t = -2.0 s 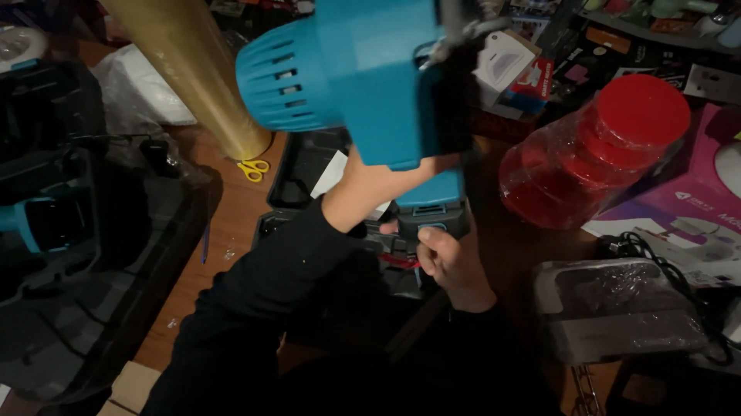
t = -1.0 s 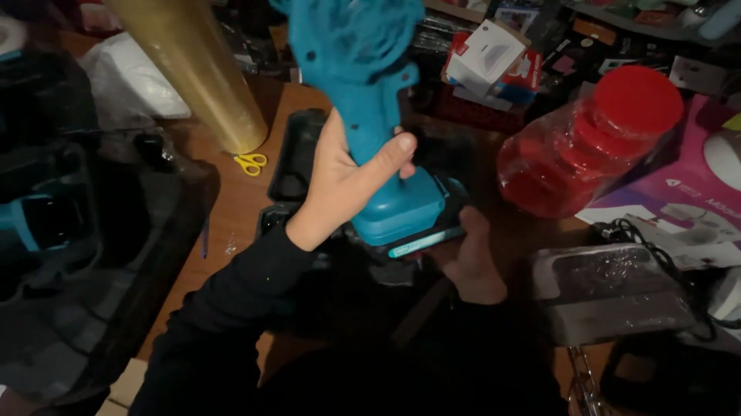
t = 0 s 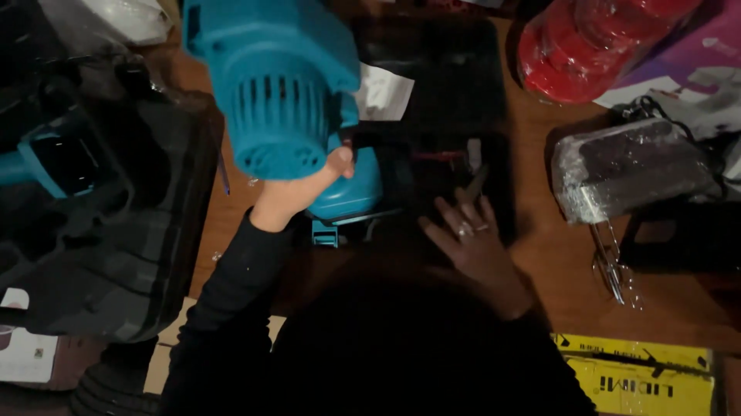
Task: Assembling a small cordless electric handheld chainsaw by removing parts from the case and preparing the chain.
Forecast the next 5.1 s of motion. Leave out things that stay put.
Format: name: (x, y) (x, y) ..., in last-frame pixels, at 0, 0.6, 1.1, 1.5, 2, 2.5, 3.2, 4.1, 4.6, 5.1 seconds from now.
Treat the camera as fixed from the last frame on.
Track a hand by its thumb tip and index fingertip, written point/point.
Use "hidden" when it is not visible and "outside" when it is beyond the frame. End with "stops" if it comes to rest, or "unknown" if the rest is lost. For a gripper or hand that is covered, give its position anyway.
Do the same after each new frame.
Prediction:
teal cordless mini chainsaw: (284, 92) (267, 119) (309, 178) (401, 189) (399, 252) stops
grey metal guide bar: (475, 187) (475, 187) (475, 187) (473, 179) (472, 172) (471, 167) (602, 142) (523, 157) (526, 157) (530, 158)
red and black saw chain packet: (438, 168) (438, 168) (438, 168) (438, 168) (438, 168) (438, 168) (438, 168) (438, 168) (438, 168) (456, 68)
left hand: (347, 151)/(341, 144) (299, 165)/(321, 164) (353, 193)/(365, 185) (385, 215)/(400, 193) (363, 239)/(363, 202) (387, 176)/(384, 164) (421, 182)/(424, 169) stops
right hand: (429, 245)/(426, 217) (421, 205)/(406, 190) (409, 189)/(399, 161) (449, 198)/(445, 162) (504, 201)/(519, 170) (487, 197)/(466, 173) (573, 183)/(592, 170) (516, 192)/(529, 177) (458, 172)/(471, 123) (479, 145)/(483, 131)

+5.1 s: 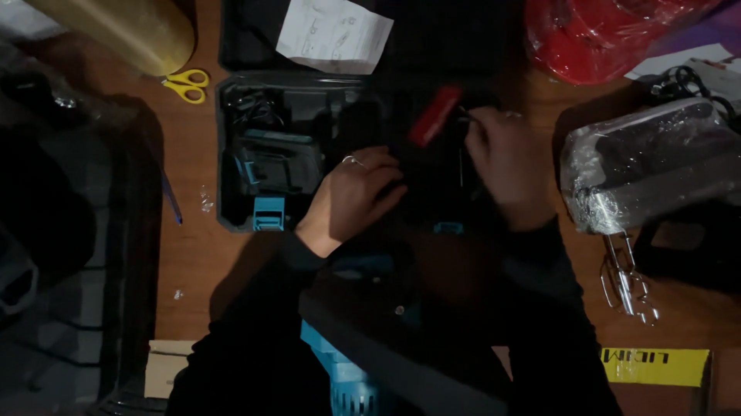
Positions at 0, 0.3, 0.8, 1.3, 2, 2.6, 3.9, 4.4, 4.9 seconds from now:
grey metal guide bar: (539, 200) (550, 215) stops
red and black saw chain packet: (434, 125) (508, 119) (479, 148) (478, 148) (467, 151) (458, 158) (444, 159) (443, 141) (431, 132)
dark metal saw chain: hidden hidden hidden hidden hidden hidden (578, 111) (585, 120) (545, 169)
left hand: (399, 191)/(396, 175) (402, 183)/(399, 159) (416, 179)/(419, 157) (416, 174)/(419, 151) (405, 163)/(407, 146) (404, 165)/(406, 147) (387, 154)/(391, 133) (390, 154)/(391, 134) (394, 157)/(379, 100)
right hand: (467, 132)/(472, 113) (523, 119)/(516, 103) (483, 159)/(488, 116) (491, 153)/(497, 108) (478, 161)/(476, 120) (482, 173)/(478, 133) (646, 86)/(629, 88) (639, 88)/(631, 91) (550, 128)/(552, 115)

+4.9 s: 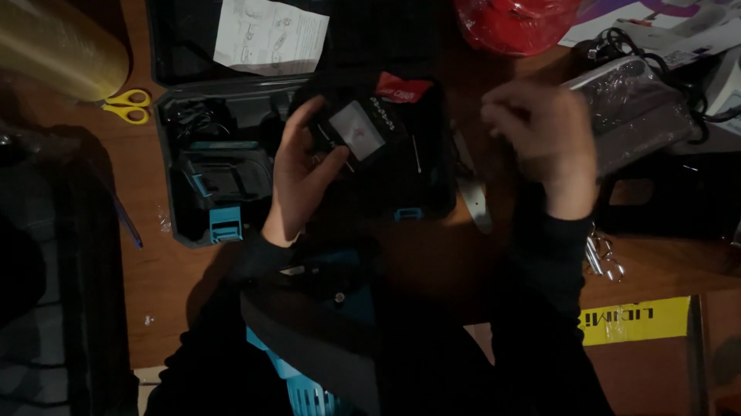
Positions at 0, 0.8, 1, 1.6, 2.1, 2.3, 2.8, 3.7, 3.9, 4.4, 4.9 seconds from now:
red and black saw chain packet: (368, 121) (362, 119) (362, 120) (374, 123) (378, 120) (375, 118) (401, 119) (409, 119) (375, 128) stops
small black-handled screwdriver: (416, 148) (416, 148) (427, 142) (466, 122) (468, 128) (468, 136) hidden hidden hidden hidden hidden
black and teal spare battery: (229, 174) (229, 174) (229, 174) (229, 174) (229, 174) (229, 174) (229, 174) (229, 174) (229, 174) (229, 174) (247, 137)
left hand: (343, 151)/(319, 96) (339, 149)/(323, 102) (340, 148)/(324, 102) (341, 148)/(332, 105) (346, 152)/(336, 104) (345, 155)/(336, 107) (364, 171)/(366, 141) (312, 159)/(313, 135) (215, 141)/(204, 111) (206, 149)/(197, 112) (201, 102)/(194, 83)
right hand: (490, 104)/(490, 91) (422, 138)/(426, 133) (424, 142)/(426, 148) (486, 124)/(501, 120) (484, 133)/(502, 134) (471, 122)/(485, 116) (402, 139)/(415, 60) (435, 121)/(432, 45) (413, 131)/(415, 55) (331, 158)/(317, 96) (278, 160)/(275, 109)

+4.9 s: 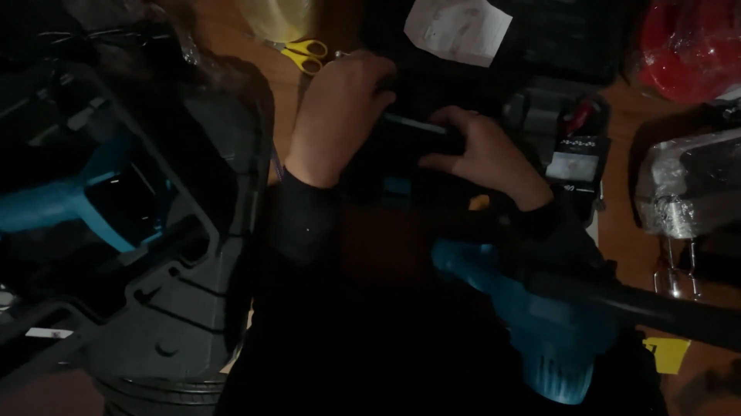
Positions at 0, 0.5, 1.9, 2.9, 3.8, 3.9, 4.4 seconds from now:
black and teal spare battery: (415, 139) (565, 88) (559, 57) (523, 58) (444, 43) (447, 42) (467, 43)
black charger with cord: hidden hidden hidden hidden (397, 101) (395, 96) outside
left hand: (390, 94)/(392, 75) (391, 85)/(395, 86) (392, 95)/(402, 95) (386, 105)/(395, 99) (392, 108)/(400, 93) (398, 108)/(408, 84) outside
right hand: (423, 166)/(429, 115) (564, 135)/(598, 99) (571, 70)/(581, 34) (533, 73)/(552, 40) (506, 62)/(476, 42) (501, 62)/(477, 49) (576, 89)/(574, 56)

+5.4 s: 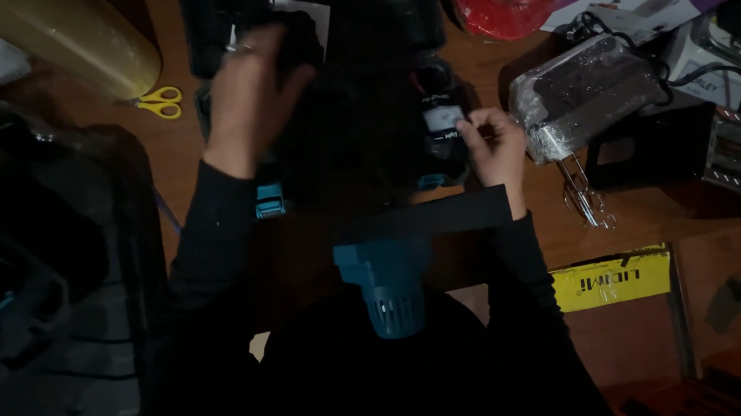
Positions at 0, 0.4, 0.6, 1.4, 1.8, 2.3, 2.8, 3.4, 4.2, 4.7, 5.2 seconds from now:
teal cordless mini chainsaw: (386, 260) (386, 260) (386, 260) (386, 260) (386, 260) (386, 248) (389, 244) (347, 227) (351, 235) stops
black plastic chainsaw case: (330, 81) (330, 81) (330, 81) (330, 81) (330, 81) (330, 81) (330, 81) (330, 81) (321, 54) (333, 62) (334, 56)
red and black saw chain packet: (441, 116) (434, 103) (435, 108) (415, 111) (284, 132) (257, 138) stops
left hand: (304, 71)/(276, 27) (401, 122)/(393, 97) (400, 119)/(397, 106) (378, 118)/(377, 111) (259, 116)/(246, 100) (384, 315)/(341, 166) (387, 332)/(335, 168) (251, 261)/(294, 176) (168, 46)/(156, 38) outside/(193, 4) outside
right hand: (457, 127)/(465, 122) (452, 124)/(461, 125) (450, 132)/(463, 140) (456, 134)/(448, 130) (489, 129)/(481, 126) (433, 244)/(430, 170) (405, 254)/(415, 192) (393, 254)/(395, 235) (436, 27)/outside outside outside

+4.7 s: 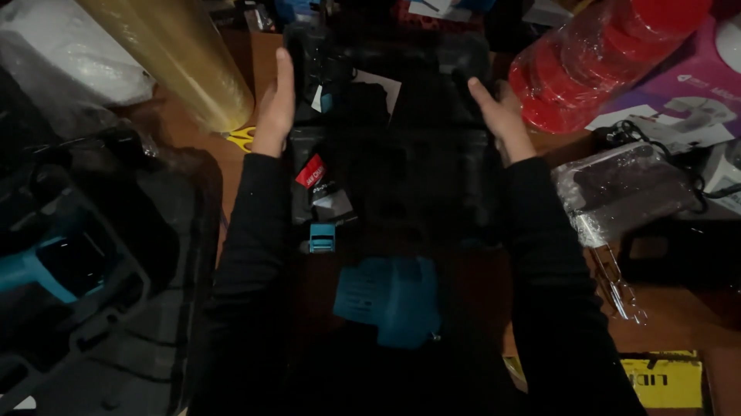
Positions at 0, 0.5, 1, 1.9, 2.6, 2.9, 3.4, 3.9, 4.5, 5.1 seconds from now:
teal cordless mini chainsaw: (405, 300) (405, 300) (405, 300) (405, 300) (405, 300) (405, 300) (405, 300) (405, 300) (405, 300) (434, 213)
black plastic chainsaw case: (391, 133) (394, 130) (396, 132) (393, 136) (414, 168) (407, 180) (400, 198) (390, 97) (377, 84) (377, 84)
left hand: (278, 53)/(287, 73) (258, 56)/(252, 58) (237, 80)/(247, 75) (295, 204)/(289, 188) (287, 199)/(272, 177) (258, 209)/(259, 183) (281, 223)/(275, 195) (279, 107)/(272, 96) (308, 276)/(289, 204) (409, 263)/(399, 211)
right hand: (473, 78)/(499, 77) (508, 79)/(516, 62) (568, 105)/(549, 89) (559, 117)/(540, 83) (564, 171)/(563, 131) (515, 188)/(535, 150) (535, 267)/(524, 244) (502, 145)/(506, 134) (461, 226)/(481, 174) (398, 248)/(400, 223)

